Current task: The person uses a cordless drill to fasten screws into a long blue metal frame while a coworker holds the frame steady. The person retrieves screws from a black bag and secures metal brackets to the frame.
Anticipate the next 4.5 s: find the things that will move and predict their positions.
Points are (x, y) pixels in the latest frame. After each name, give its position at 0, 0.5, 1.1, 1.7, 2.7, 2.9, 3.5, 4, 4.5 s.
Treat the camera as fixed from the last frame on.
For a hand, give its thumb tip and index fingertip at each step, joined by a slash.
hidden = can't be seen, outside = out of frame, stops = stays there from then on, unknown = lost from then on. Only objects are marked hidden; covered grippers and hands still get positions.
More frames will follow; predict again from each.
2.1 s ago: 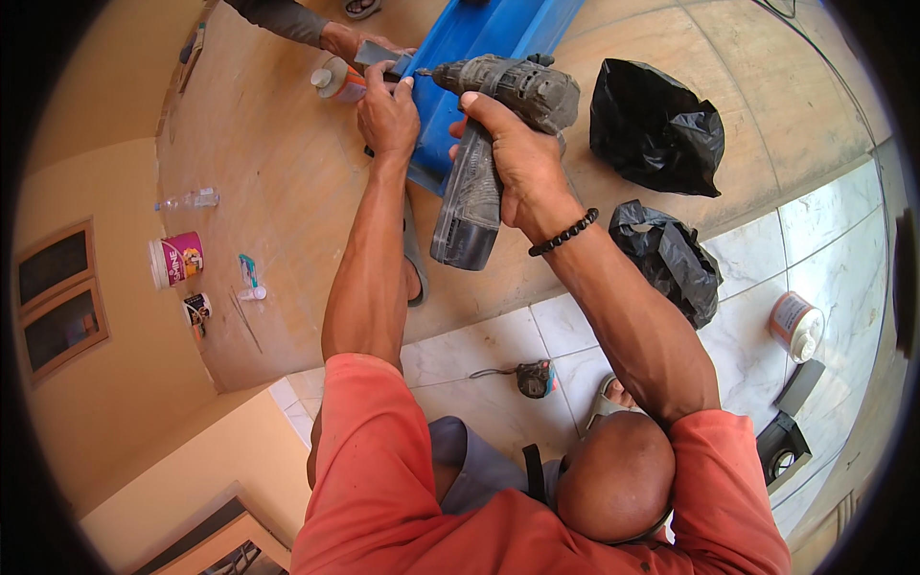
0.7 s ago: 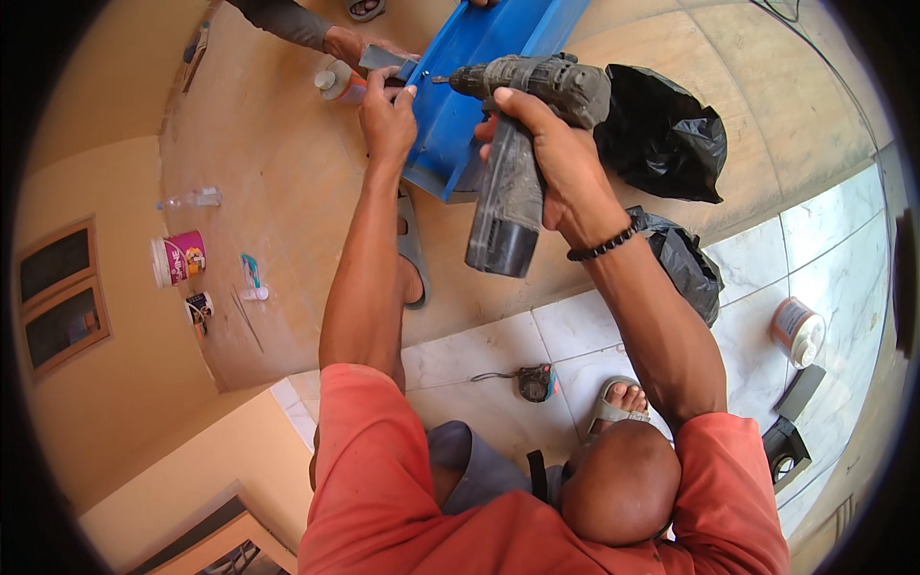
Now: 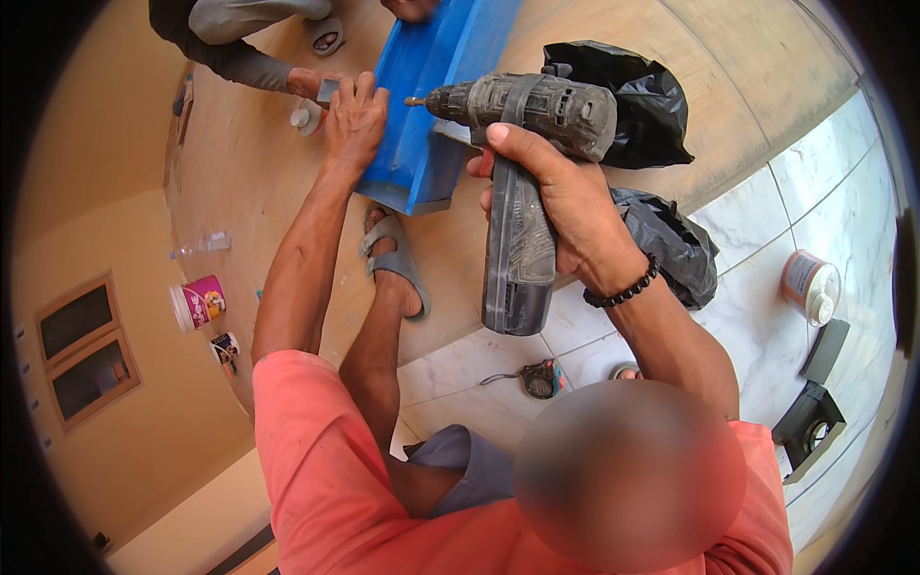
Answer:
gray cordless drill: (525, 155) (530, 152) (498, 96) (472, 50) (482, 54) (484, 51) (484, 54) (478, 53) (473, 56)
left hand: (378, 105)/(377, 98) (387, 96)/(380, 90) (418, 124)/(418, 122) (385, 93)/(401, 85) (395, 94)/(416, 76) (397, 94)/(405, 84) (392, 99)/(406, 86) (388, 109)/(410, 90) (385, 111)/(404, 91)
right hand: (497, 130)/(491, 144) (503, 126)/(495, 138) (460, 79)/(465, 93) (453, 48)/(467, 60) (464, 45)/(472, 48) (460, 41)/(468, 46) (458, 31)/(479, 52) (454, 31)/(461, 53) (455, 33)/(462, 56)

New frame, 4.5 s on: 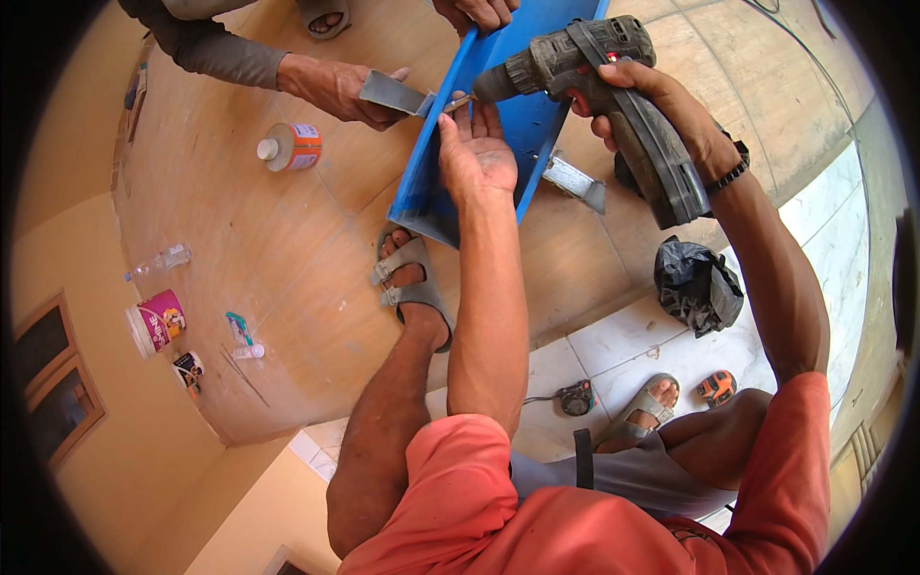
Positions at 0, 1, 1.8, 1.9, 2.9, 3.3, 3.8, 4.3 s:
gray cordless drill: (607, 98) (610, 83) (592, 149) (591, 153) (556, 204) (553, 208) (560, 200) (560, 196)
left hand: (432, 119)/(456, 96) (429, 121)/(448, 96) (432, 124)/(448, 106) (433, 124)/(447, 106) (428, 114)/(449, 106) (422, 113)/(447, 105) (428, 142)/(413, 132) (424, 124)/(407, 100)
right hand: (604, 69)/(581, 87) (580, 37)/(559, 67) (577, 160)/(566, 139) (572, 164)/(563, 139) (527, 210)/(531, 176) (526, 218)/(532, 183) (532, 200)/(527, 188) (531, 192)/(531, 173)

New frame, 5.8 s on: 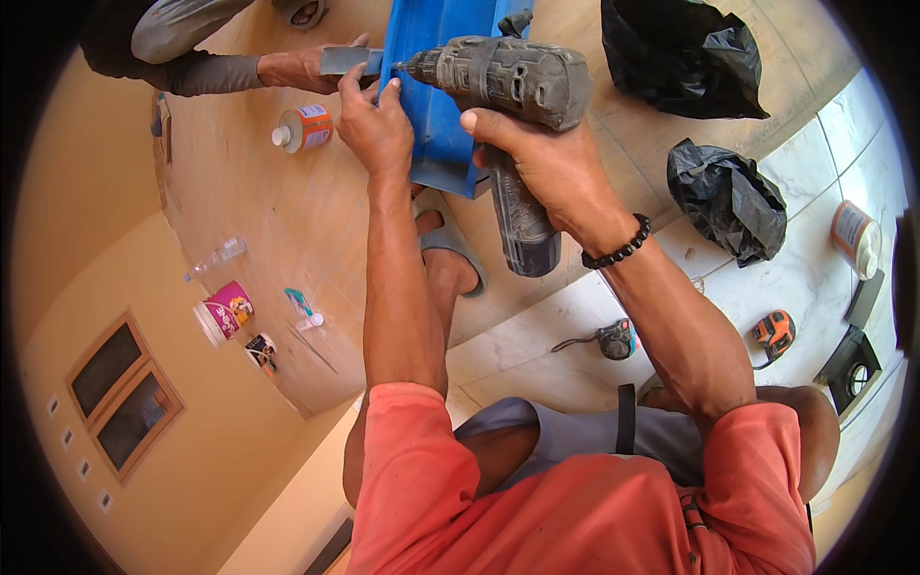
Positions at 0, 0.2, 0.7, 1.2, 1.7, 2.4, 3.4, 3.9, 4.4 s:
gray cordless drill: (506, 112) (503, 115) (506, 111) (504, 106) (518, 85) (533, 55) (520, 24) (531, 38) (544, 51)
left hand: (394, 81)/(361, 69) (395, 82)/(363, 70) (397, 82)/(367, 71) (398, 81)/(372, 72) (396, 82)/(368, 71) (406, 93)/(390, 89) (399, 71)/(414, 48) stops
right hand: (464, 116)/(468, 102) (461, 121)/(467, 107) (466, 123)/(471, 99) (463, 105)/(470, 106) (469, 64)/(474, 79) (470, 35)/(490, 45) outside/(488, 1) (484, 16)/(488, 33) (505, 26)/(497, 47)

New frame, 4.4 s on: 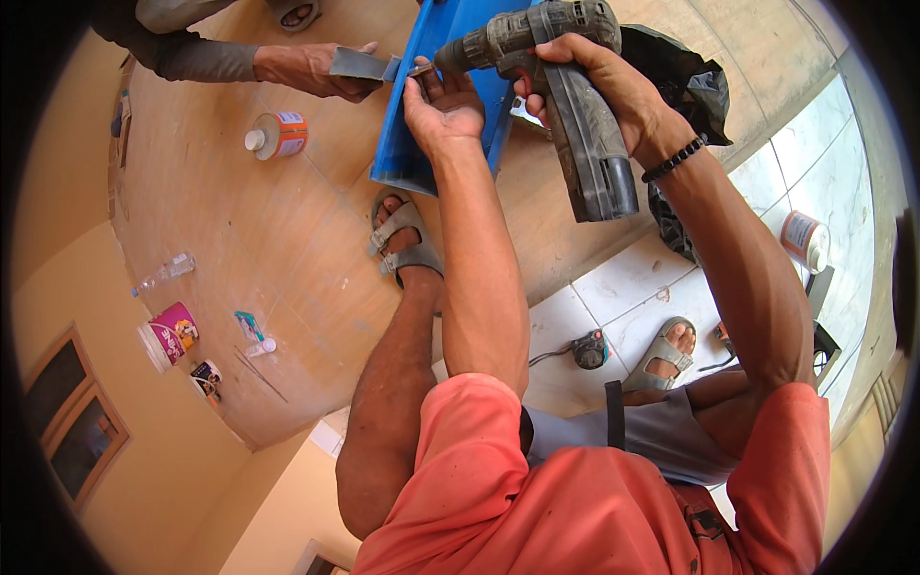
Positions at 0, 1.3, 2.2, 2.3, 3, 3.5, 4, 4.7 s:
gray cordless drill: (563, 78) (559, 87) (550, 78) (549, 79) (555, 83) (571, 85) (589, 86) (785, 82)
left hand: (401, 80)/(414, 66) (396, 79)/(410, 65) (399, 81)/(410, 65) (397, 81)/(410, 65) (404, 76)/(409, 62) (400, 79)/(411, 57) (405, 70)/(421, 60) outside
right hand: (539, 50)/(516, 68) (540, 41)/(516, 62) (535, 25)/(514, 51) (534, 26)/(514, 52) (537, 47)/(517, 72) (560, 47)/(530, 67) (577, 49)/(545, 66) (837, 101)/(720, 47)

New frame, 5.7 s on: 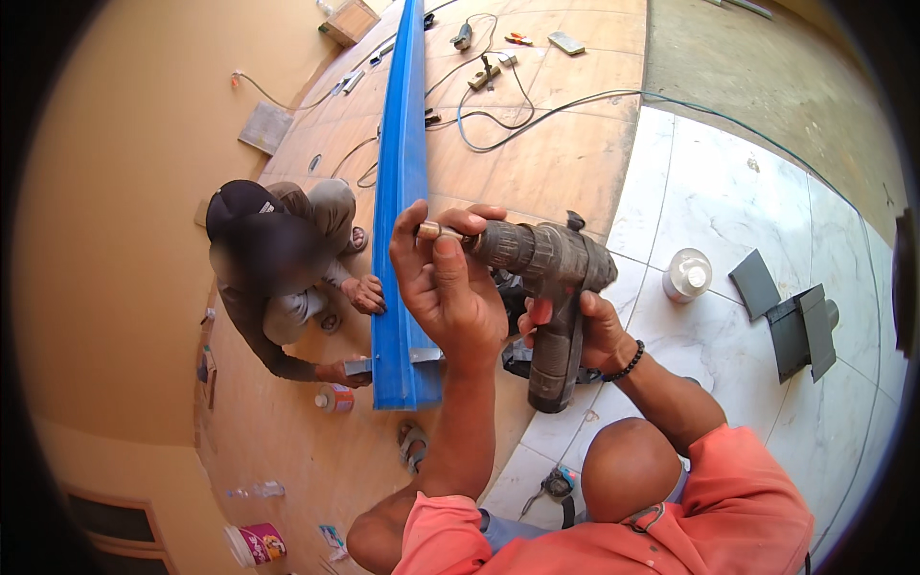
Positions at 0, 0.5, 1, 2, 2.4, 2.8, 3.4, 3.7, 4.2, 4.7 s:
gray cordless drill: (552, 282) (581, 284) (619, 316) (598, 342) (572, 338) (552, 313) (489, 321) (493, 329) (509, 329) (488, 328)
left hand: (445, 242)/(419, 199) (465, 221)/(446, 174) (651, 276)/(607, 218) (612, 303)/(587, 284) (562, 293)/(541, 283) (367, 334)/(361, 327) (389, 363)/(387, 363) stops
right hand: (587, 292)/(530, 289) (577, 342)/(560, 287) (594, 356)/(595, 295) (632, 309)/(593, 315) (605, 341)/(586, 308) (545, 363)/(537, 305) (494, 361)/(482, 323) (490, 368)/(483, 306) (507, 369)/(496, 327) (493, 363)/(483, 344)

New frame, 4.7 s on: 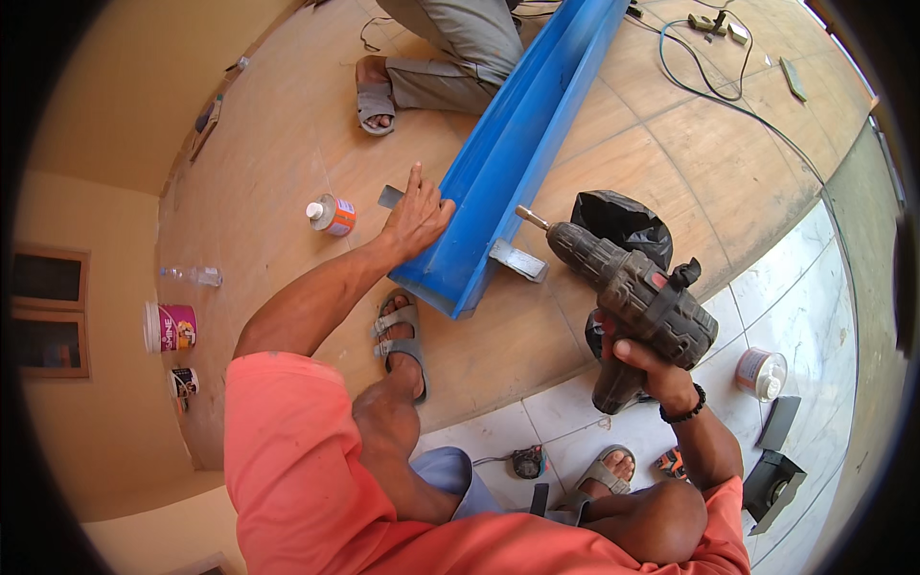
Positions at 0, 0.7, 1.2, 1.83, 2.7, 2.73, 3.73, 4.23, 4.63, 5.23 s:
gray cordless drill: (635, 299) (581, 274) (558, 247) (548, 218) (534, 205) (534, 205) (520, 189) (519, 168) (521, 185) (523, 204)
left hand: (436, 212)/(434, 207) (497, 240)/(512, 216) (484, 228)/(489, 211) (462, 234)/(460, 227) (422, 236)/(416, 212) (422, 237)/(416, 212) (418, 232)/(411, 210) (425, 220)/(413, 205) (424, 216)/(417, 207) (417, 206)/(394, 189)
right hand: (614, 347)/(609, 308) (592, 288)/(559, 285) (568, 255)/(560, 243) (543, 212)/(528, 222) (523, 184)/(510, 204) (523, 183)/(509, 202) (507, 159)/(500, 188) (502, 131)/(495, 163) (503, 148)/(494, 181) (512, 167)/(501, 199)

